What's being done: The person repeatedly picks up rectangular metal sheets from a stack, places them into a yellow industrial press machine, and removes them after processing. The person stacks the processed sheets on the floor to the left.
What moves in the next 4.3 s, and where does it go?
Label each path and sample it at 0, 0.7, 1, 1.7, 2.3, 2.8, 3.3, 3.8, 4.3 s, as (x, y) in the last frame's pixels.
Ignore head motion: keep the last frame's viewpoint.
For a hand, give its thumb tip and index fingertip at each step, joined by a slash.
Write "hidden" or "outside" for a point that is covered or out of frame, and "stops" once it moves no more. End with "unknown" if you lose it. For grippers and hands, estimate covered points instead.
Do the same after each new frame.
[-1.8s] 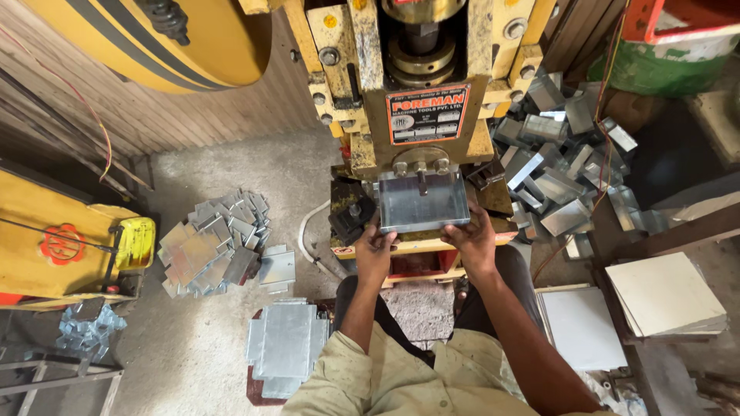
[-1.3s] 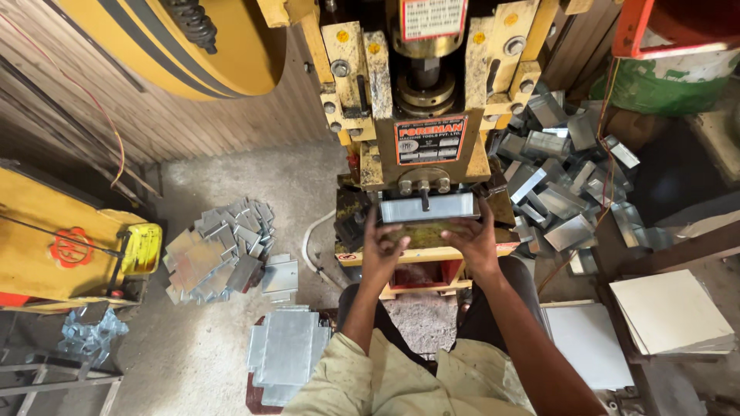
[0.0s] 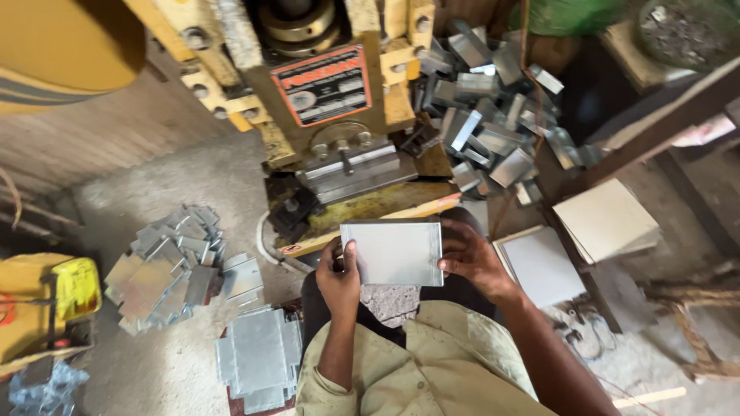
notched silver metal sheet: (259, 350) (259, 350) (259, 350) (257, 365) (257, 362) (256, 366) (252, 368) (253, 372) (258, 373)
left hand: (352, 246)/(346, 239) (396, 272)/(399, 263) (330, 292)/(331, 283) (305, 350)/(282, 328) (269, 382)/(233, 412) (261, 392)/outside (307, 357)/(288, 334) (263, 398)/outside (278, 402)/(284, 402)
right hand: (441, 266)/(441, 230) (545, 313)/(558, 299) (545, 277)/(555, 267) (397, 267)/(384, 276) (387, 281)/(385, 270) (381, 283)/(379, 277) stops

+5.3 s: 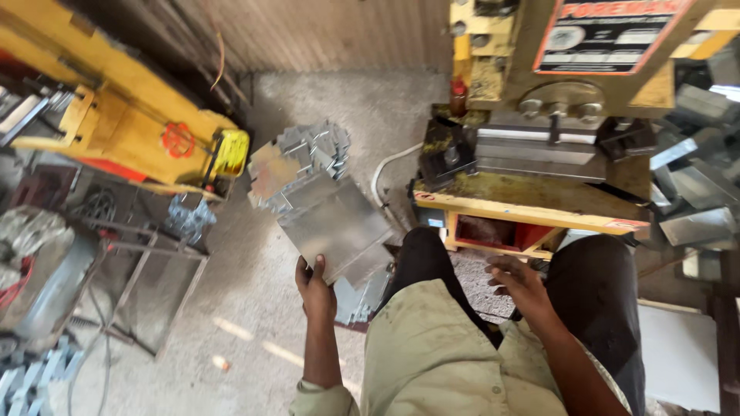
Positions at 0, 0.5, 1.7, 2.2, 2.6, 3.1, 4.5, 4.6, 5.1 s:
notched silver metal sheet: (336, 228) (511, 209) (525, 173) (529, 189) (523, 177) (527, 178) (539, 176) (526, 172) (524, 172)
left hand: (320, 259)/(311, 251) (459, 224)/(461, 214) (452, 186)/(482, 187) (501, 216)/(486, 194) (478, 206)/(471, 190) (463, 192)/(471, 192) (493, 209)/(479, 192) (490, 210)/(471, 189) (485, 208)/(477, 192)
right hand: (496, 270)/(490, 261) (566, 255)/(566, 236) (605, 178)/(583, 177) (568, 277)/(546, 266) (578, 215)/(581, 199) (596, 211)/(574, 199) (535, 221)/(532, 218) (529, 224)/(518, 221) (534, 211)/(518, 219)

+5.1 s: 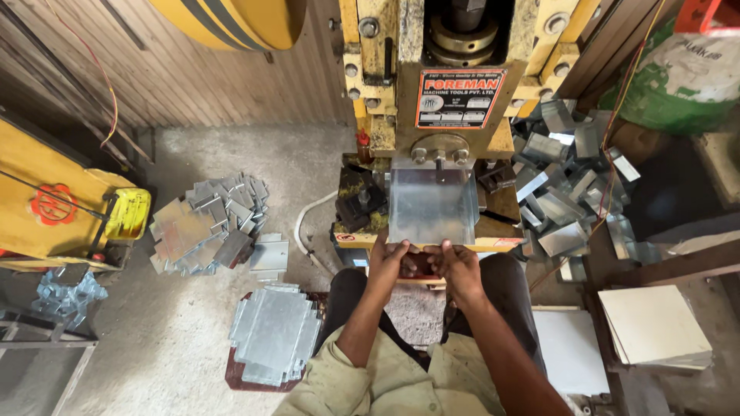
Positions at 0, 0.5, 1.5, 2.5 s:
notched silver metal sheet: (432, 208) (436, 187) (426, 198) (434, 192)
left hand: (405, 244)/(397, 230) (427, 238)/(428, 240) (398, 231)/(380, 207) (404, 212)/(390, 192)
right hand: (446, 242)/(435, 250) (457, 246)/(444, 249) (438, 232)/(467, 206) (438, 214)/(472, 189)

